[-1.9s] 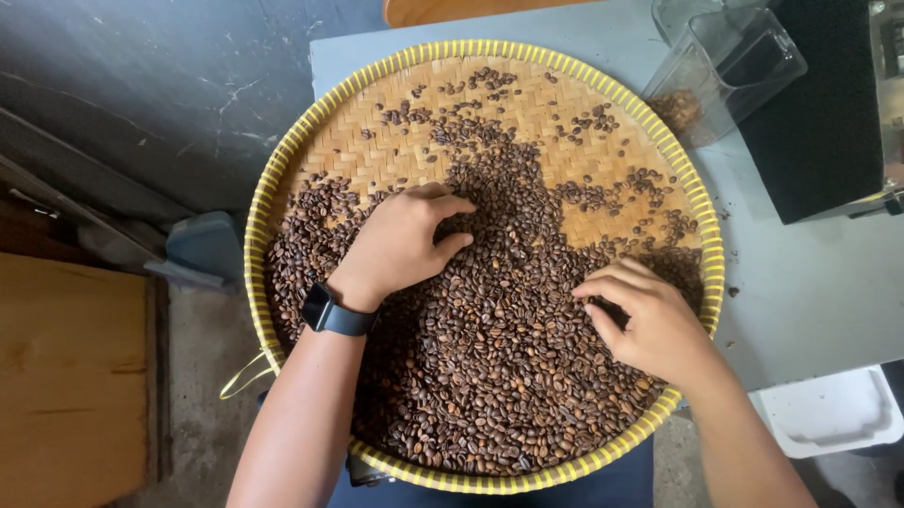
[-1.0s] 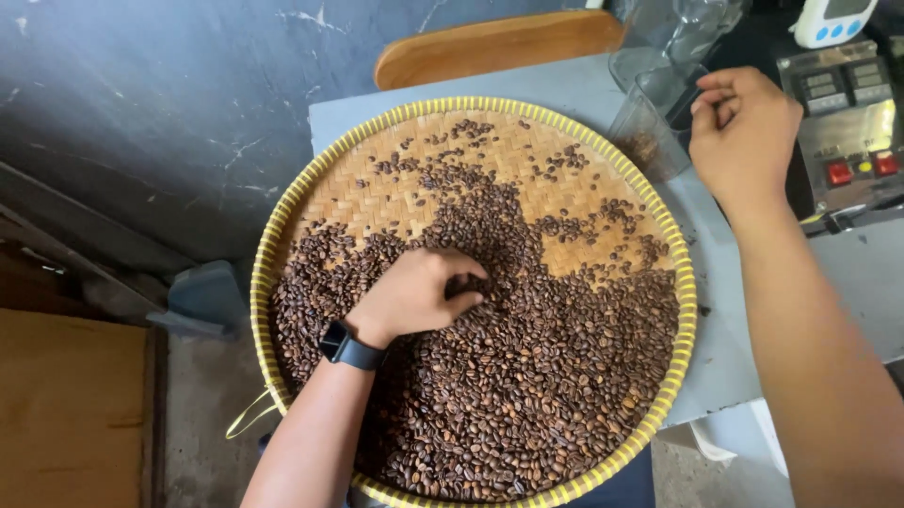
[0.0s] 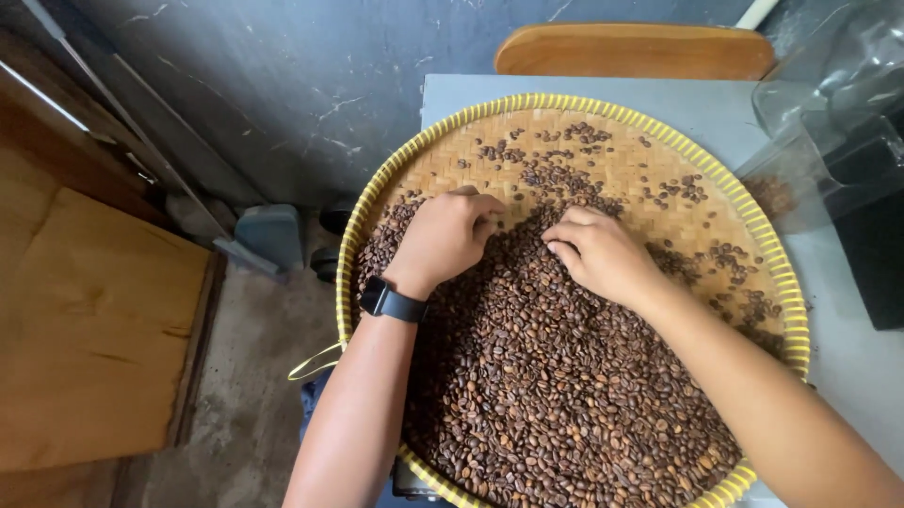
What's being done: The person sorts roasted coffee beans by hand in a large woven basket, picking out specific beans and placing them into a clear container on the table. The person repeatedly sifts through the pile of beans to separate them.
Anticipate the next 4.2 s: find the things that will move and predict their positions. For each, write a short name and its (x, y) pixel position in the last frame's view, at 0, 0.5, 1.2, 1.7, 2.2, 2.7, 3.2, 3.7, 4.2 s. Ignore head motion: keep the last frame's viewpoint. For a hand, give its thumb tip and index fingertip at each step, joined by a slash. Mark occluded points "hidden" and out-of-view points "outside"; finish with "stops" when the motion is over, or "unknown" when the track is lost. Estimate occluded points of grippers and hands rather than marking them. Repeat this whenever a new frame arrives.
left hand: (490, 227)/(502, 214) (527, 243)/(537, 234) (541, 255)/(543, 259) (487, 219)/(513, 215) (455, 225)/(440, 236) (494, 282)/(501, 275) (502, 275)/(502, 274) (520, 246)/(521, 247) (546, 243)/(546, 241)
right hand: (555, 248)/(549, 243) (562, 250)/(558, 241) (850, 156)/(855, 144) (756, 164)/(774, 137) (633, 199)/(636, 180) (523, 287)/(516, 280) (513, 287)/(510, 275) (702, 176)/(689, 171) (847, 153)/(877, 127)

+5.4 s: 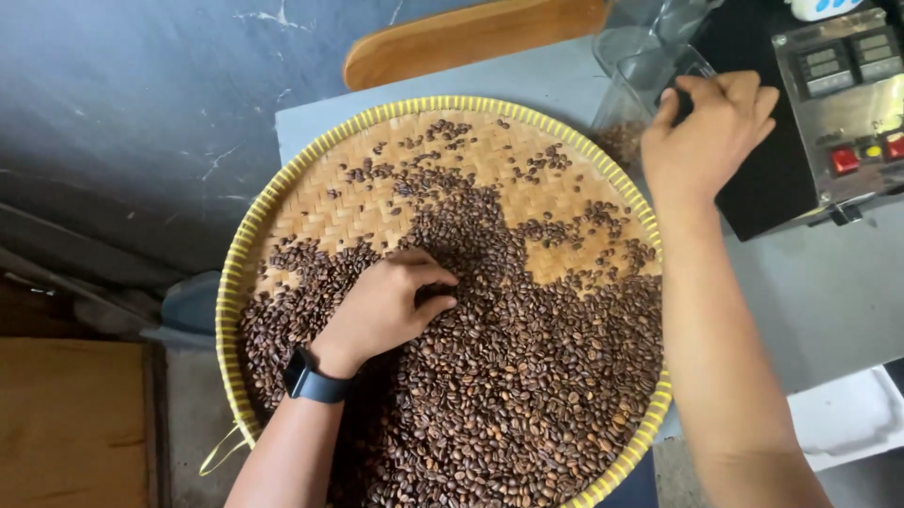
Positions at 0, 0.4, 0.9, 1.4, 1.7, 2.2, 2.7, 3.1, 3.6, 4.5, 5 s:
left hand: (453, 301)/(457, 287) (441, 299)/(444, 295) (398, 286)/(398, 279) (407, 286)/(408, 283) (421, 300)/(424, 299) (443, 317)/(450, 308) (408, 291)/(409, 283) (413, 295)/(413, 288) (434, 301)/(436, 296) (411, 255)/(406, 212) (439, 289)/(450, 284)
right hand: (676, 97)/(682, 81) (521, 184)/(508, 185) (481, 288)/(477, 284) (466, 308)/(458, 306) (466, 306)/(464, 310) (465, 279)/(474, 296) (489, 316)/(487, 310) (492, 288)/(487, 292) (685, 96)/(689, 94) (618, 126)/(619, 121) (617, 126)/(615, 123)

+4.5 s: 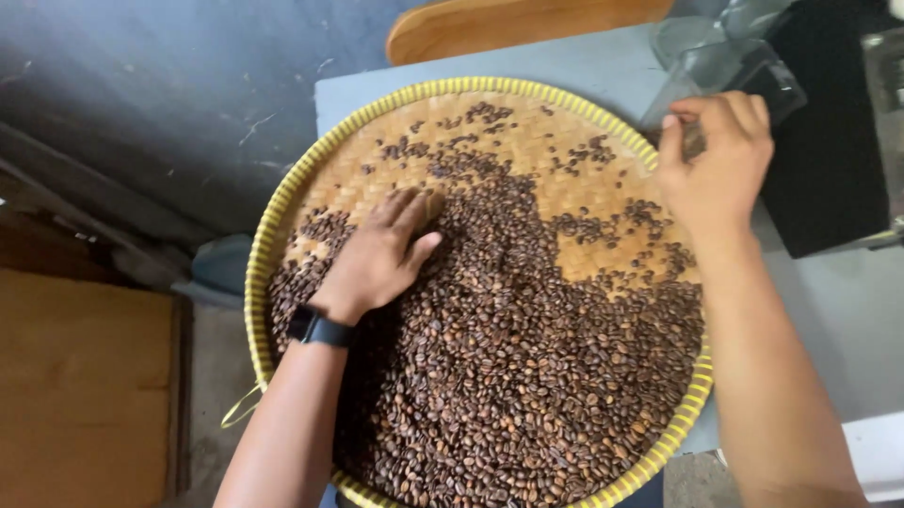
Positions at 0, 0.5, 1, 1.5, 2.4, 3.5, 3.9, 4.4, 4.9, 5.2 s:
left hand: (443, 237)/(442, 192) (467, 274)/(479, 270) (470, 286)/(473, 286) (502, 257)/(506, 252) (506, 296)/(510, 293) (537, 371)/(557, 275) (559, 392)/(585, 361) (471, 259)/(494, 254) (475, 271)/(465, 270) (488, 276)/(447, 269)
right hand: (676, 121)/(678, 116) (675, 121)/(674, 118) (560, 240)/(551, 222) (527, 265)/(513, 255) (735, 117)/(742, 136) (678, 123)/(688, 139) (663, 130)/(670, 140) (651, 141)/(654, 150) (591, 253)/(589, 226) (579, 369)/(606, 300)

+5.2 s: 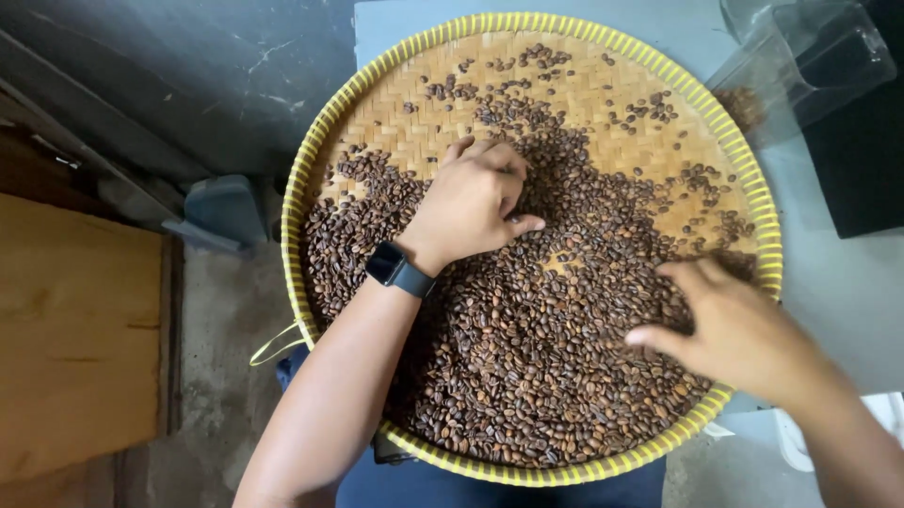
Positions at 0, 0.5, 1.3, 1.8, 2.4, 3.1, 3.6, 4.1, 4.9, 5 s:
left hand: (541, 231)/(500, 220) (511, 203)/(506, 181) (503, 197)/(503, 180) (499, 190)/(503, 166) (487, 181)/(492, 155) (494, 186)/(499, 173) stops
right hand: (626, 331)/(655, 264) (590, 286)/(567, 250) (584, 321)/(533, 303) (561, 423)/(500, 359) (555, 239)/(532, 202) (557, 252)/(541, 243) (550, 238)/(547, 230) (587, 246)/(583, 244) (830, 54)/(841, 61) (827, 63)/(836, 61)

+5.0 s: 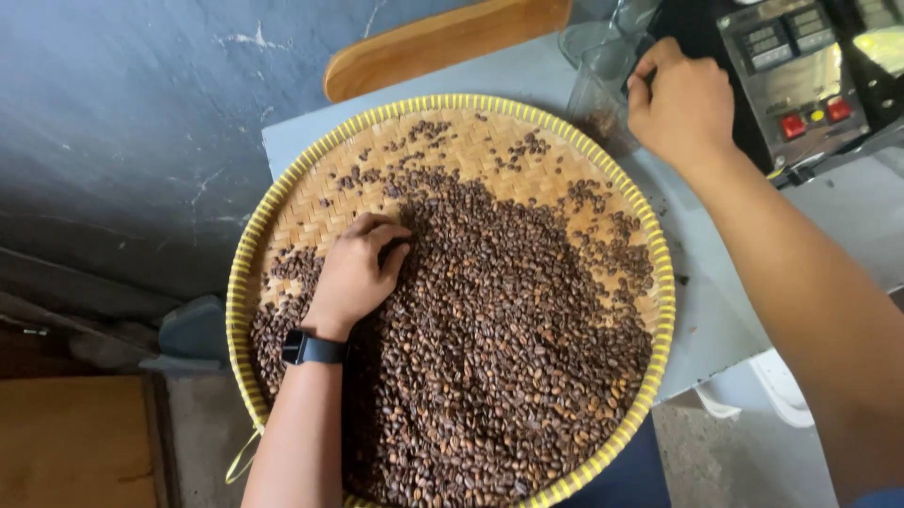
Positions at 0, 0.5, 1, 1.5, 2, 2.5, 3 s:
left hand: (403, 251)/(410, 237) (426, 253)/(406, 209) (425, 249)/(402, 208) (422, 247)/(402, 211) (419, 250)/(403, 212) (419, 256)/(414, 234) (414, 258)/(412, 238)
right hand: (639, 83)/(645, 79) (629, 103)/(625, 91) (497, 212)/(488, 204) (502, 199)/(501, 202) (654, 75)/(651, 72) (479, 191)/(465, 191) (436, 225)/(428, 229)

